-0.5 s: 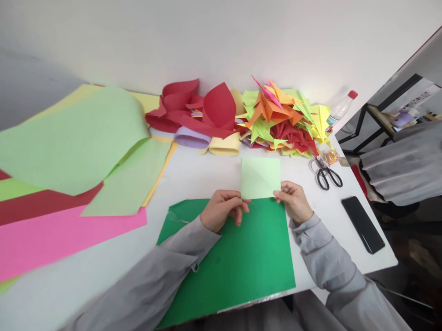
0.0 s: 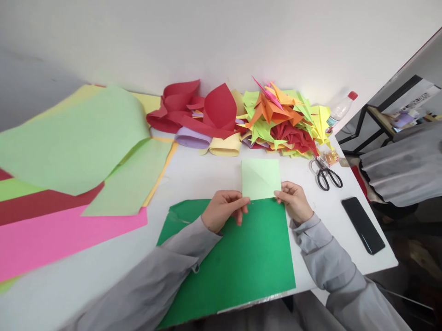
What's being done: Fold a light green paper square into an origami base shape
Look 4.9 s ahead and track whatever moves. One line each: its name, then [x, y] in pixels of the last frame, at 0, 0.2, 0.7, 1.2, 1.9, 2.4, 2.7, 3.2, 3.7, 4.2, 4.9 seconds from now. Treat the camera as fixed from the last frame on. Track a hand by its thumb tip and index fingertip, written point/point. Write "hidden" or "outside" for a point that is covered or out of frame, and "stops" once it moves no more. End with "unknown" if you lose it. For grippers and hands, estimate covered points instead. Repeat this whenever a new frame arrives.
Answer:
light green paper square: [261, 179] [260, 179] [252, 196] [255, 207] [254, 198] [256, 202] stops
left hand: [253, 202]/[246, 209] [253, 200]/[245, 210] [251, 198]/[247, 204] [250, 202]/[250, 198] [249, 196]/[237, 175] [246, 210]/[251, 209] [246, 216]/[255, 213] [243, 222]/[245, 225] [234, 230]/[246, 233] [236, 230]/[245, 229] [241, 235]/[249, 236]
right hand: [274, 192]/[278, 193] [275, 190]/[277, 191] [272, 193]/[272, 195] [277, 189]/[272, 189] [269, 203]/[262, 193] [273, 208]/[259, 207] [273, 210]/[259, 206] [270, 211]/[260, 209] [271, 209]/[261, 211] [267, 211]/[261, 210] [261, 200]/[263, 199]

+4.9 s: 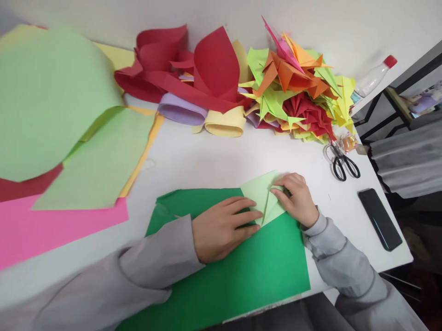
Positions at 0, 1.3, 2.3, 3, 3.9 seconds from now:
left hand: [249, 232]/[258, 232] [249, 230]/[262, 230] [244, 228]/[264, 228] stops

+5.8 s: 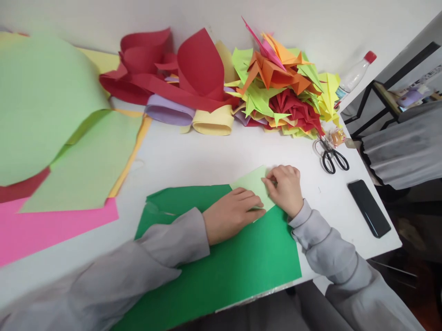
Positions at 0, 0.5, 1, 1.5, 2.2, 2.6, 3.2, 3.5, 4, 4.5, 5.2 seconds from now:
left hand: [258, 212]/[263, 213] [256, 214]/[263, 214] [257, 215]/[262, 213] [257, 215]/[262, 214] [259, 217]/[262, 216] [257, 228]/[260, 229] [249, 239]/[253, 244] [244, 226]/[259, 222] [247, 227]/[259, 222] [248, 227]/[261, 224] [248, 227]/[263, 225]
right hand: [263, 178]/[268, 181] [266, 179]/[273, 173] [268, 190]/[272, 175] [276, 177]/[277, 177] [267, 193]/[271, 177] [271, 185]/[272, 179] [271, 185]/[273, 179] [269, 189]/[270, 177] [258, 212]/[260, 175] [264, 202]/[262, 174] [276, 183]/[275, 166]

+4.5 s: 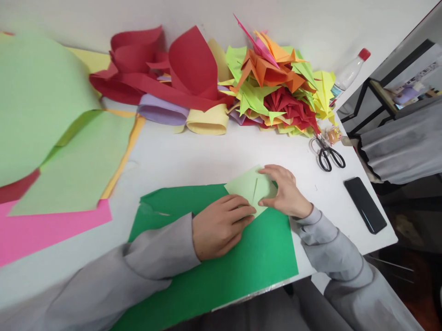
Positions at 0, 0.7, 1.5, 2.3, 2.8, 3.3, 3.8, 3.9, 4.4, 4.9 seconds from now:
left hand: [244, 226]/[257, 223] [244, 225]/[260, 223] [245, 226]/[259, 222] [256, 215]/[260, 204] [252, 219]/[256, 215] [249, 228]/[243, 232] [245, 234]/[237, 240] [244, 234]/[235, 242] [245, 233]/[235, 242] [241, 234]/[233, 243]
right hand: [260, 201]/[258, 172] [272, 182]/[271, 165] [272, 180]/[270, 167] [261, 195]/[262, 170] [260, 195]/[263, 169] [261, 196]/[264, 169] [264, 191]/[266, 167] [269, 187]/[270, 165] [272, 181]/[267, 169] [261, 187]/[251, 180]

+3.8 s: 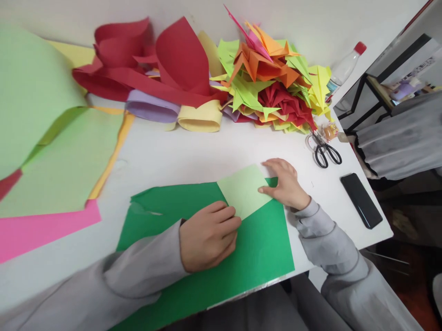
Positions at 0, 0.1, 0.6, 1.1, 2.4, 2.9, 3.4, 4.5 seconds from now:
light green paper square: [245, 191] [245, 191] [245, 191] [245, 192] [248, 193] [245, 211] stops
left hand: [240, 232]/[231, 239] [239, 232]/[230, 240] [239, 231]/[230, 240] [236, 232]/[227, 242] [230, 211]/[241, 210] [240, 226]/[231, 219] [238, 224]/[245, 208] [239, 225]/[249, 195]
right hand: [260, 188]/[262, 164] [265, 184]/[265, 162] [268, 179]/[263, 166] [256, 185]/[246, 178] [261, 179]/[259, 177] [275, 187]/[263, 191] [271, 188]/[260, 194] [262, 183]/[261, 183]

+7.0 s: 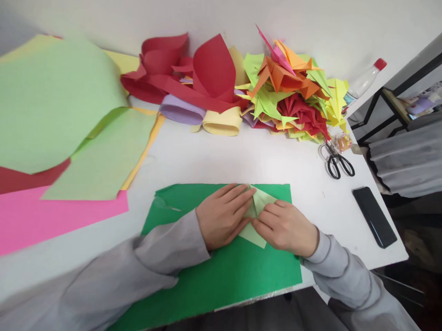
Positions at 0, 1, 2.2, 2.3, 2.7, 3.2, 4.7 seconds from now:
left hand: [250, 216]/[257, 200] [249, 215]/[256, 198] [248, 213]/[254, 196] [248, 214]/[254, 195] [248, 213]/[255, 198] [248, 213]/[255, 198] [245, 206]/[254, 194]
right hand: [255, 222]/[260, 228] [265, 221]/[256, 212] [262, 222]/[254, 216] [263, 223]/[254, 216] [263, 226]/[255, 219] [271, 218]/[278, 228] unknown

